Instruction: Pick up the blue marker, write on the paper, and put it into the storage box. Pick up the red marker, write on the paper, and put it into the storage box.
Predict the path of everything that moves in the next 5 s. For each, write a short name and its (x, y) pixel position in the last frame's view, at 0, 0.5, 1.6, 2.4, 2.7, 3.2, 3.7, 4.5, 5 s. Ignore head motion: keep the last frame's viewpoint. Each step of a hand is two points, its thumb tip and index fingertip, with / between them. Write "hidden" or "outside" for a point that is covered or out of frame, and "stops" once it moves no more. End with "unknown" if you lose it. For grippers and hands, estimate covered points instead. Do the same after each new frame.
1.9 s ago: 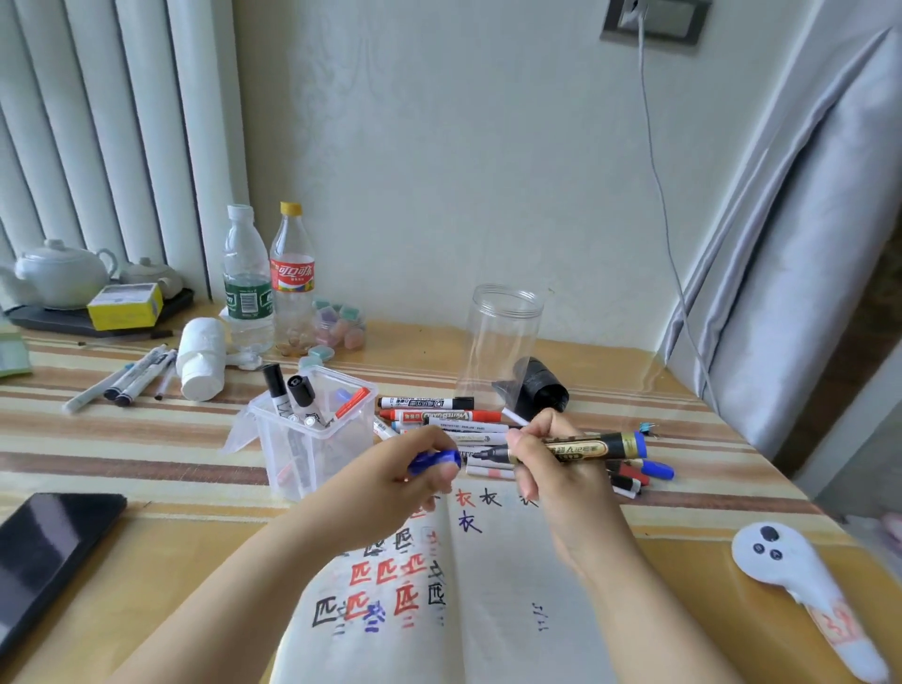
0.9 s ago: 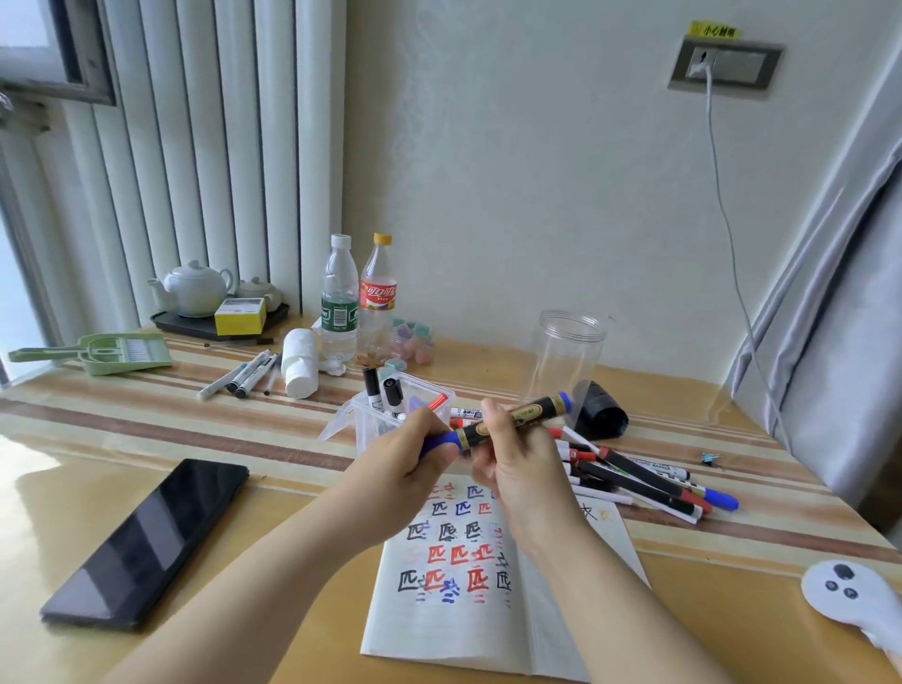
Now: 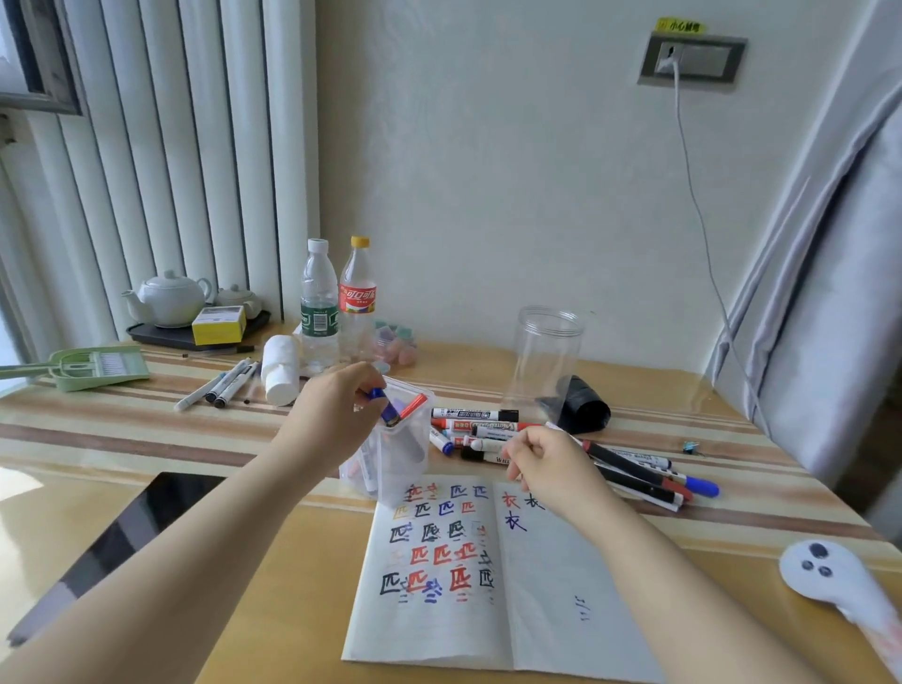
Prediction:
black and gold marker with blue cap: (389, 415) (401, 438) stops
white marker with red cap: (519, 441) (519, 441) (550, 455) (512, 543) (517, 532) (549, 528) (547, 533) (631, 462) (605, 485)
left hand: (379, 393)/(383, 380) (488, 459)/(489, 443) (519, 475)/(508, 485) (512, 534)/(498, 554) (482, 513)/(493, 520) (466, 511)/(480, 525) (468, 517)/(482, 528) (483, 494)/(492, 496) (511, 481)/(514, 478)
right hand: (511, 438)/(503, 460) (560, 470)/(558, 475) (531, 467)/(513, 479) (501, 558)/(510, 559) (507, 536)/(489, 500) (459, 549)/(518, 567) (486, 552)/(512, 564) (617, 417)/(588, 422) (555, 477)/(574, 484)

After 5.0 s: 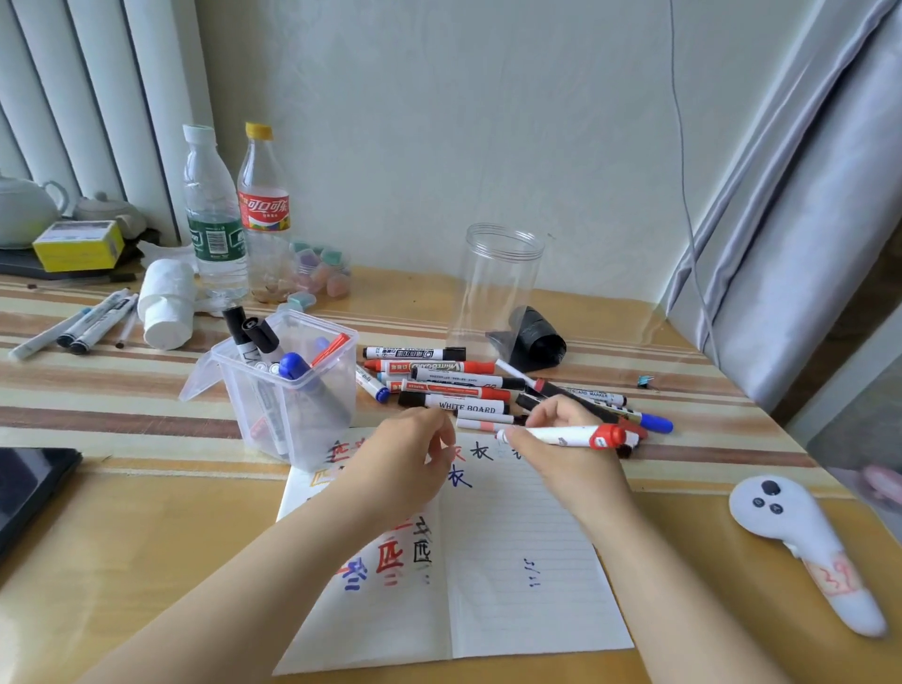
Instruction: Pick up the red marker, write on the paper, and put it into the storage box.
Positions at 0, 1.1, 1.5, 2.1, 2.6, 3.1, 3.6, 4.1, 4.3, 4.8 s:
white marker with red cap: (562, 437) (546, 449) (551, 450) (550, 454) (553, 452) (526, 439) (458, 457) (410, 440) (365, 407) (344, 285)
left hand: (452, 434)/(456, 430) (439, 457)/(444, 463) (438, 459)/(443, 464) (436, 457)/(443, 463) (438, 457)/(442, 461) (528, 444)/(540, 427) (470, 482)/(495, 490) (413, 467)/(437, 461) (340, 430)/(394, 393) (216, 375)/(229, 388)
right hand: (504, 428)/(526, 435) (485, 448)/(501, 466) (493, 451)/(514, 469) (487, 460)/(510, 480) (494, 459)/(520, 478) (494, 425)/(498, 450) (460, 444)/(467, 465) (410, 445)/(407, 444) (385, 414)/(385, 409) (316, 291)/(330, 305)

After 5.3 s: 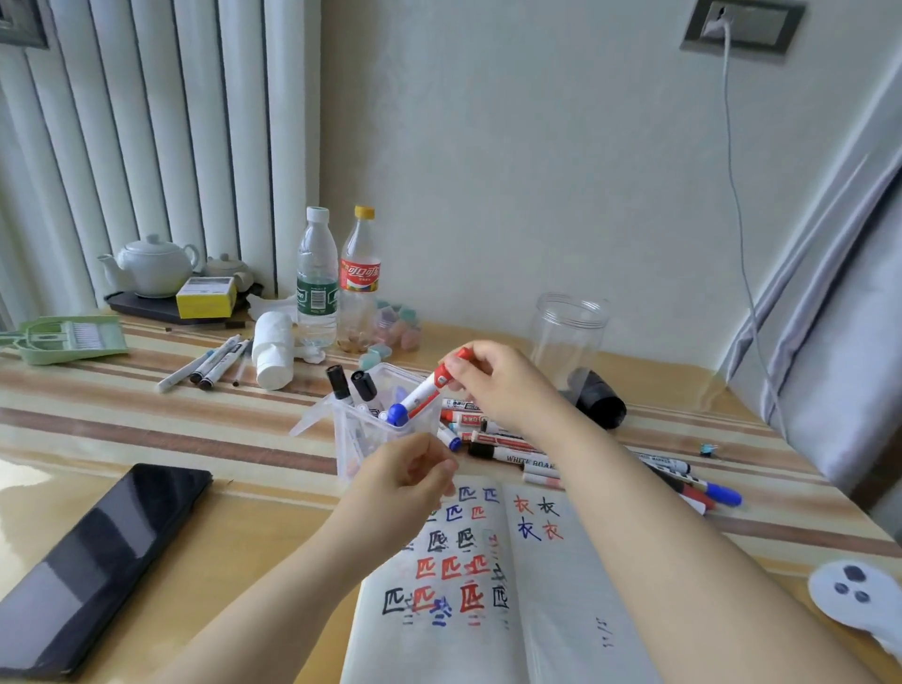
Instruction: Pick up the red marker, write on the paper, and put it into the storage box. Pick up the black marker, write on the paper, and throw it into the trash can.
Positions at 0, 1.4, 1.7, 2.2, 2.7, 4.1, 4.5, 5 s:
white marker with red cap: (430, 386) (417, 400) stops
thick white whiteboard marker with black cap: hidden (528, 484) (559, 522) (638, 522) (648, 504) (651, 506) (646, 506) (486, 475)
left hand: (451, 459)/(459, 470) (513, 476)/(500, 478) (538, 512)/(523, 523) (523, 488)/(520, 488) (536, 487)/(546, 468) (537, 505)/(551, 493) (571, 524)/(593, 503) (401, 538)/(414, 499)
right hand: (442, 357)/(438, 371) (524, 487)/(530, 479) (529, 531)/(540, 530) (617, 498)/(618, 478) (598, 481)/(595, 502) (594, 491)/(606, 504) (597, 499)/(615, 514) (442, 458)/(459, 511)

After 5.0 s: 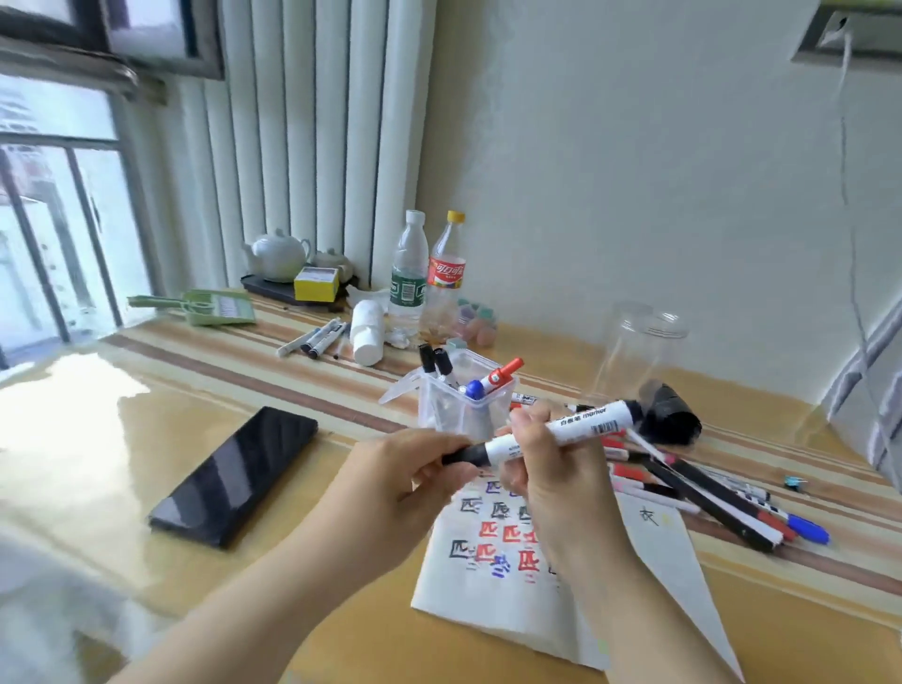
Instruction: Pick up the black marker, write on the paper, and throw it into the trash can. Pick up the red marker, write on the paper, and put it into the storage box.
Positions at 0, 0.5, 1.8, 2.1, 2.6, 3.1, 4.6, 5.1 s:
thick white whiteboard marker with black cap: (547, 434) (141, 413) hidden hidden hidden hidden hidden hidden
red and white labelled marker with red cap: (599, 451) (599, 451) (599, 451) (599, 451) (580, 457) (603, 415) (699, 539) (700, 508)
left hand: (473, 470)/(485, 443) (39, 488)/(79, 474) (35, 417)/(49, 396) (447, 418)/(458, 407) (546, 460)/(556, 444) (553, 456)/(561, 439) (598, 485)/(592, 482) (601, 484)/(599, 471)
right hand: (511, 412)/(521, 459) (65, 413)/(117, 449) (111, 452)/(100, 447) (512, 443)/(507, 437) (607, 456)/(598, 447) (609, 431)/(609, 433) (661, 512)/(652, 482) (653, 476)/(644, 489)

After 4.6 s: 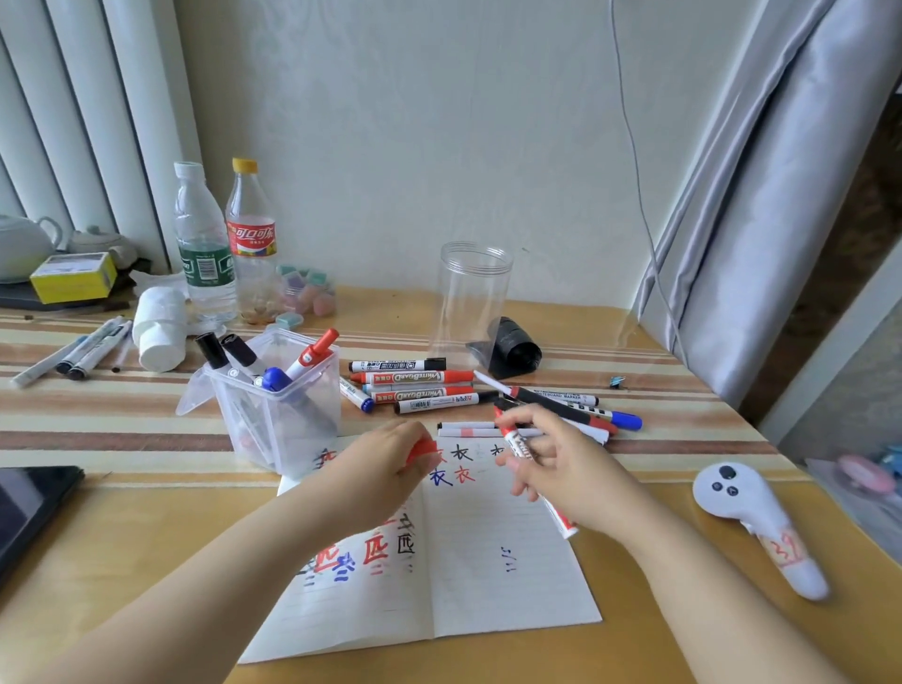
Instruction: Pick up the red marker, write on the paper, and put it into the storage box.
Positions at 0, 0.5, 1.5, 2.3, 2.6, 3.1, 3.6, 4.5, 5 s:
red and white labelled marker with red cap: (536, 472) (539, 443) (539, 458) (548, 457) (548, 460) (571, 425) (519, 428) (224, 327) (233, 362)
left hand: (441, 445)/(438, 442) (450, 440)/(448, 427) (443, 458)/(445, 440) (441, 461)/(444, 444) (439, 461)/(443, 440) (457, 439)/(467, 425) (467, 464)/(479, 443) (170, 355)/(156, 341) (211, 341)/(215, 314)
right hand: (504, 454)/(492, 427) (495, 420)/(490, 433) (493, 451)/(514, 469) (503, 450)/(522, 466) (502, 456)/(523, 471) (503, 408)/(525, 430) (453, 424)/(483, 444) (290, 289)/(282, 355) (422, 328)/(400, 352)

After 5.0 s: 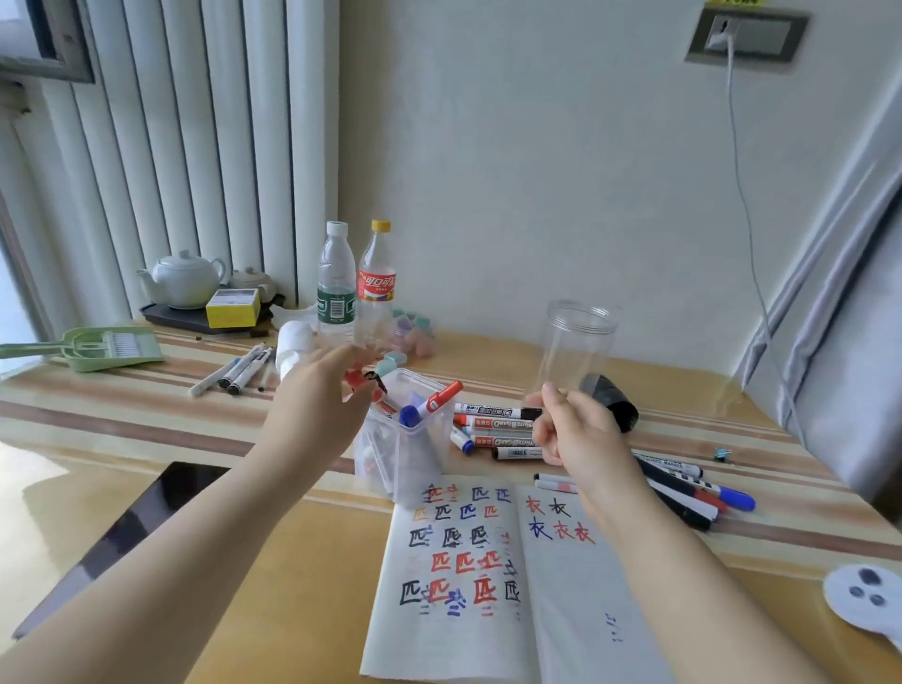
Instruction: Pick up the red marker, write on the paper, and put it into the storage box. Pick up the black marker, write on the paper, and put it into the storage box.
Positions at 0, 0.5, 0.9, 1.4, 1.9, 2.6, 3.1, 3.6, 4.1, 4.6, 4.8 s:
slim white marker with black cap: (528, 453) (528, 453) (522, 457) (530, 480) (538, 538) (538, 446) (567, 497) (593, 568) (661, 541) (687, 533) (682, 530)
left hand: (368, 379)/(370, 356) (519, 465)/(521, 457) (502, 457)/(511, 438) (499, 494)/(504, 481) (550, 551)/(519, 532) (527, 502)/(495, 430) (528, 508)/(513, 516) (547, 551)/(528, 564) (553, 502)/(549, 500) (571, 512)/(574, 501) (565, 514)/(565, 499)
right hand: (543, 384)/(521, 404) (552, 455)/(541, 448) (525, 449)/(524, 442) (546, 485)/(546, 462) (574, 560)/(561, 540) (561, 498)/(551, 485) (553, 518)/(564, 550) (543, 568)/(541, 549) (642, 505)/(641, 479) (630, 487)/(620, 503) (629, 496)/(622, 513)

